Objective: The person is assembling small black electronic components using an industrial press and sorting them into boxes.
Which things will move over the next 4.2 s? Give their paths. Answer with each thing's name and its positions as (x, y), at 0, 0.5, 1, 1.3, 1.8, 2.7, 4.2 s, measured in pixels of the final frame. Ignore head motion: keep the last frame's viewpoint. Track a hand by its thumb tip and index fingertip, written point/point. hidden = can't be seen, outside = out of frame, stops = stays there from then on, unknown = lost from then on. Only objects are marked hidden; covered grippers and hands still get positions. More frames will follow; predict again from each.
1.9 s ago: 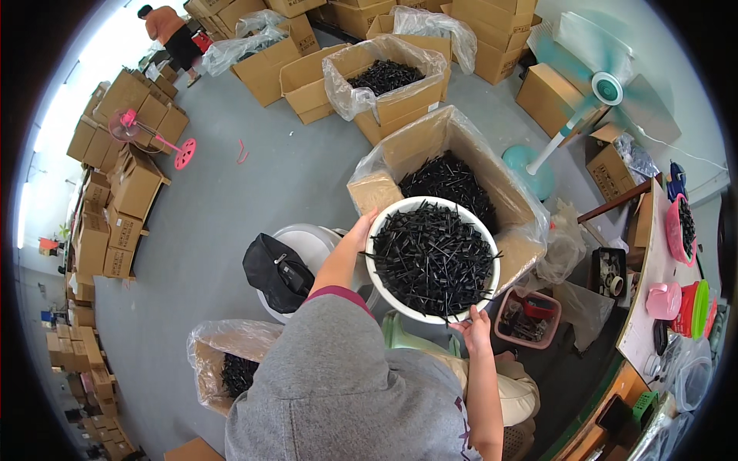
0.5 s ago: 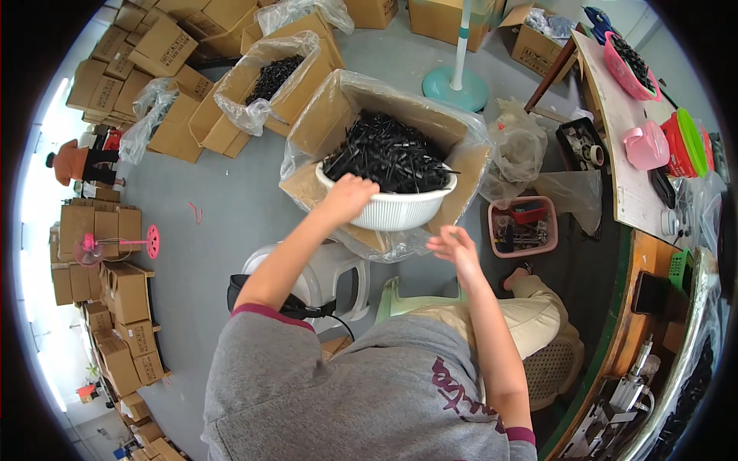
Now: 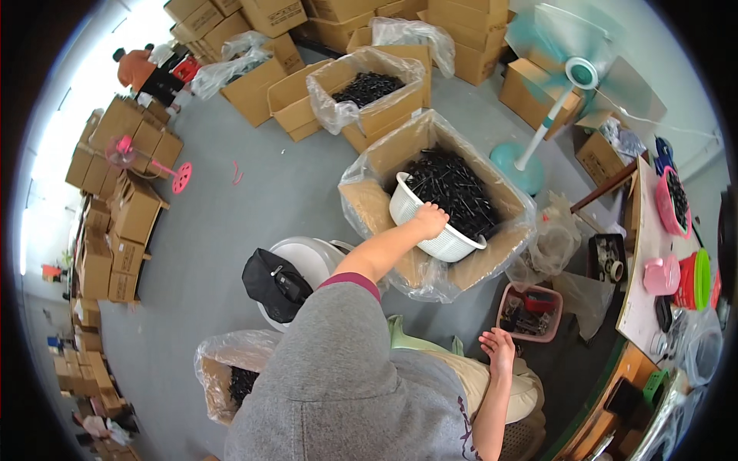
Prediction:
white plastic basket: (436, 219) (436, 217) (438, 219) (437, 220) (443, 207) (500, 266) (492, 446)
heap of black plastic parts: (444, 196) (443, 193) (447, 194) (450, 192) (487, 195) hidden (571, 419)
left hand: (439, 231)/(439, 222) (448, 240)/(450, 228) (444, 236)/(441, 222) (446, 241)/(436, 222) (475, 211)/(452, 175) (555, 277)/(554, 220) outside
right hand: (497, 330)/(493, 329) (508, 332)/(502, 331) (509, 334)/(504, 332) (509, 335)/(503, 333) (514, 335)/(503, 333) (524, 360)/(543, 352) (439, 437)/(449, 440)

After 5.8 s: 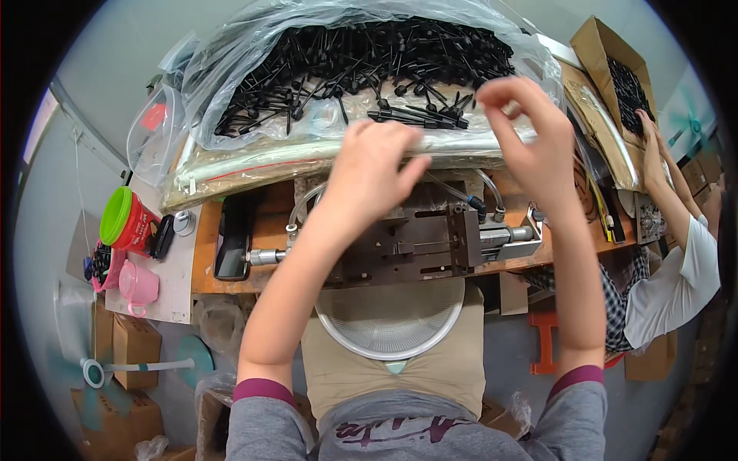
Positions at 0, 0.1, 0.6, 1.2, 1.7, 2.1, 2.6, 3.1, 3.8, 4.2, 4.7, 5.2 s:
bunch of black plastic stems: (417, 116) (417, 116) (410, 116) (435, 89) (427, 137) (439, 252) (433, 263) (488, 275) (480, 276) (466, 276) (503, 264) (496, 271)
black capped plastic stem: hidden hidden hidden hidden hidden (421, 286) (416, 298) (399, 254) (398, 245) (396, 281) hidden hidden
black capped plastic stem: hidden hidden hidden hidden hidden hidden hidden (462, 293) (462, 295) (450, 294) (400, 264) (398, 249)
black capped plastic stem: hidden hidden hidden hidden hidden hidden hidden (449, 281) (446, 285) (432, 294) (457, 271) (447, 284)
left hand: (418, 161)/(413, 130) (431, 172)/(430, 143) (440, 270)/(454, 229) (428, 321)/(441, 292) (399, 283)/(371, 222) (406, 320)/(399, 281) (417, 326)/(415, 291) (408, 303)/(403, 287) (407, 298)/(402, 277) (435, 342)/(441, 316) (411, 312)/(407, 291) (403, 295)/(403, 279)
right hand: (496, 127)/(494, 117) (478, 99)/(461, 85) (435, 112)/(421, 94) (417, 89)/(429, 83) (472, 80)/(451, 92) (463, 212)/(449, 222) (431, 253)/(418, 259) (496, 262)/(484, 263) (498, 256)/(484, 257) (475, 261)/(457, 266) (521, 249)/(508, 248) (513, 256)/(498, 261)

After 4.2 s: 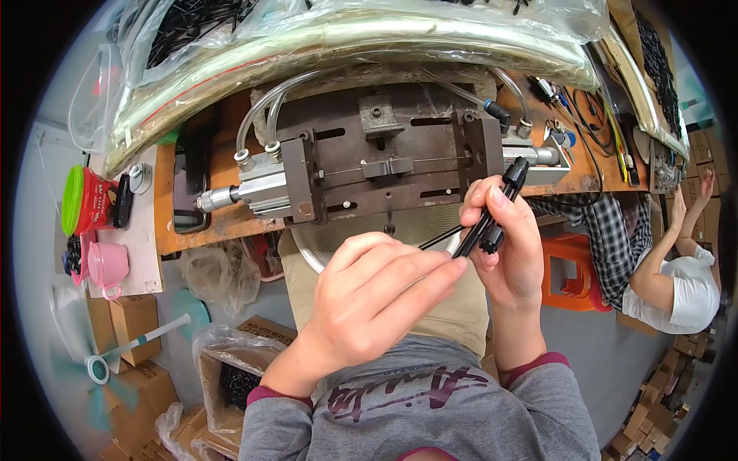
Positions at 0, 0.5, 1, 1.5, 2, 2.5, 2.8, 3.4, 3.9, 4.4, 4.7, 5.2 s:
bunch of black plastic stems: (492, 213) (543, 199) (534, 209) (517, 210) (526, 209) (491, 257) (471, 264) (509, 233) (459, 245) (455, 251) (453, 258) hidden
black capped plastic stem: (470, 242) (393, 193) (387, 170) (387, 199) hidden hidden hidden hidden hidden hidden hidden hidden
black capped plastic stem: (442, 237) (473, 201) (460, 220) (449, 268) (388, 170) (388, 179) (388, 179) hidden hidden hidden hidden hidden
black capped plastic stem: hidden hidden hidden hidden hidden (481, 234) (430, 231) (387, 169) (389, 182) (389, 182) hidden hidden
black capped plastic stem: hidden hidden hidden hidden hidden hidden hidden hidden hidden (446, 274) (444, 276) (390, 177)
black capped plastic stem: hidden hidden hidden hidden hidden hidden hidden hidden hidden (464, 240) (462, 245) (504, 185)
left hand: (444, 297)/(454, 268) (409, 254)/(403, 228) (397, 229)/(396, 210) (424, 319)/(430, 278) (397, 230)/(396, 210) (433, 273)/(432, 237) (431, 281)/(428, 254) (397, 229)/(396, 207) (452, 305)/(446, 252) (442, 322)/(442, 288) (438, 326)/(438, 299) (403, 244)/(399, 224)
right hand: (498, 190)/(473, 194) (556, 178)/(539, 175) (545, 186)/(526, 191) (532, 182)/(508, 200) (516, 205)/(499, 196) (470, 235)/(474, 202) (454, 236)/(454, 209) (477, 219)/(491, 202) (446, 241)/(449, 212) (469, 231)/(463, 211) (470, 213)/(449, 191) (533, 218)/(521, 166)

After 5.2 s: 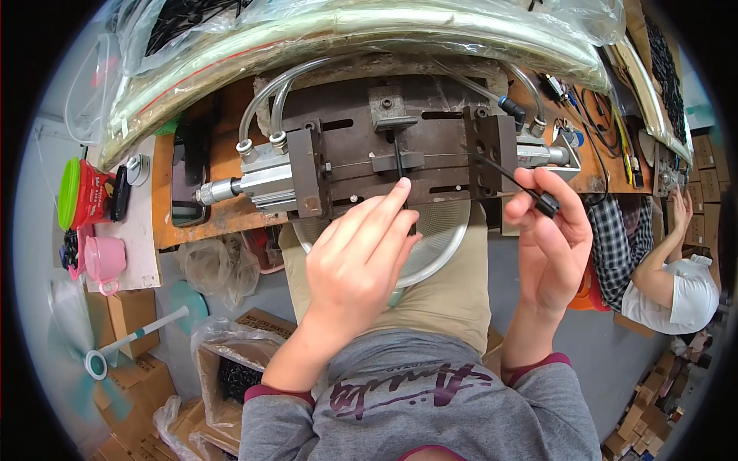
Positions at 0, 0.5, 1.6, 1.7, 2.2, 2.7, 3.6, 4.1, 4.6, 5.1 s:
black capped plastic stem: (519, 184) hidden hidden hidden (403, 157) hidden hidden hidden hidden hidden
left hand: (411, 240)/(409, 219) (393, 216)/(396, 198) (390, 284)/(393, 240) (407, 292)/(412, 247) (417, 298)/(428, 267) (454, 310)/(458, 279) (428, 326)/(428, 297) (419, 320)/(417, 311) (420, 303)/(406, 283) outside
right hand: (547, 219)/(536, 165) (480, 263)/(492, 222) (428, 249)/(435, 227) (434, 241)/(433, 217) (419, 223)/(413, 200) (429, 205)/(422, 188) (404, 273)/(396, 256) (416, 263)/(407, 249) (423, 277)/(416, 262) (554, 52)/(541, 28)

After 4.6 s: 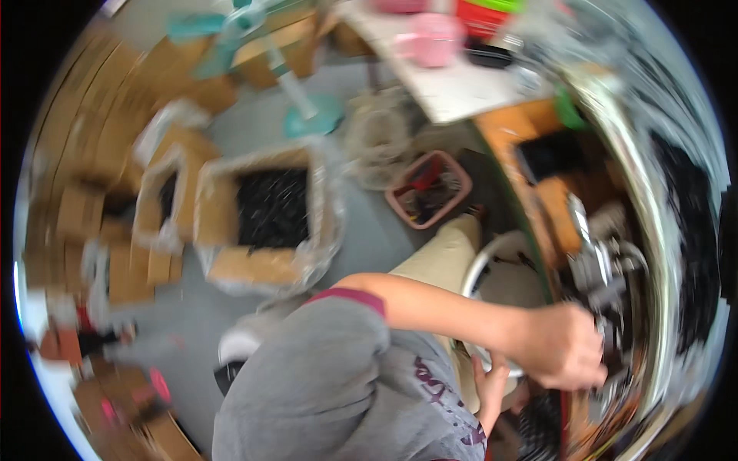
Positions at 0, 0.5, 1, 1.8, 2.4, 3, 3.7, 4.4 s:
bunch of black plastic stems: hidden hidden (672, 299) (688, 307) (692, 339) (638, 361) (625, 389) (605, 386)
black capped plastic stem: hidden hidden hidden hidden hidden hidden (604, 339) (595, 323)
left hand: (581, 384)/(589, 372) (676, 271)/(685, 267) (667, 288)/(678, 279) (563, 346)/(581, 342) (559, 341)/(575, 338) (604, 382)/(637, 358) (573, 349)/(594, 351) (561, 342)/(577, 337)
right hand: (478, 357)/(489, 347) (663, 377)/(671, 368) (673, 315)/(680, 289) (684, 307)/(695, 297) (693, 318)/(692, 318) (629, 361)/(653, 351) (622, 373)/(637, 376) (605, 388)/(611, 374)

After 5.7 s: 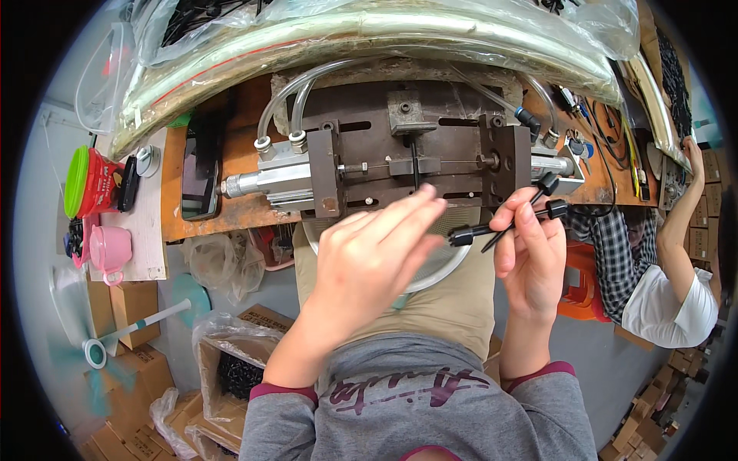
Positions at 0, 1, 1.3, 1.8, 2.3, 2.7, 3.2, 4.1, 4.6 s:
white plastic basket: (401, 250) (401, 250) (401, 250) (401, 250) (401, 250) (401, 250) (401, 250) (385, 230) (380, 230)
bunch of black plastic stems: (513, 219) (529, 241) (493, 240) (519, 213) hidden hidden hidden hidden hidden
black capped plastic stem: (484, 230) (416, 165) (416, 190) hidden hidden hidden hidden hidden hidden
black capped plastic stem: hidden (516, 241) (474, 240) (416, 163) (418, 193) (405, 242) (400, 267) hidden hidden
black capped plastic stem: hidden hidden hidden (521, 211) (444, 187) (415, 166) (417, 208) hidden hidden
left hand: (434, 248)/(439, 213) (435, 248)/(433, 218) (457, 295)/(466, 260) (416, 229)/(418, 208) (410, 253)/(411, 230) (400, 294)/(402, 269) (397, 319)/(398, 299) (380, 287)/(388, 273) (380, 282)/(367, 257)
right hand: (528, 205)/(506, 198) (504, 228)/(519, 210) (472, 240)/(483, 213) (468, 248)/(507, 214) (446, 235)/(451, 215) (432, 230)/(429, 217) (428, 257)/(430, 240) (422, 316)/(425, 302) (421, 298)/(416, 292)

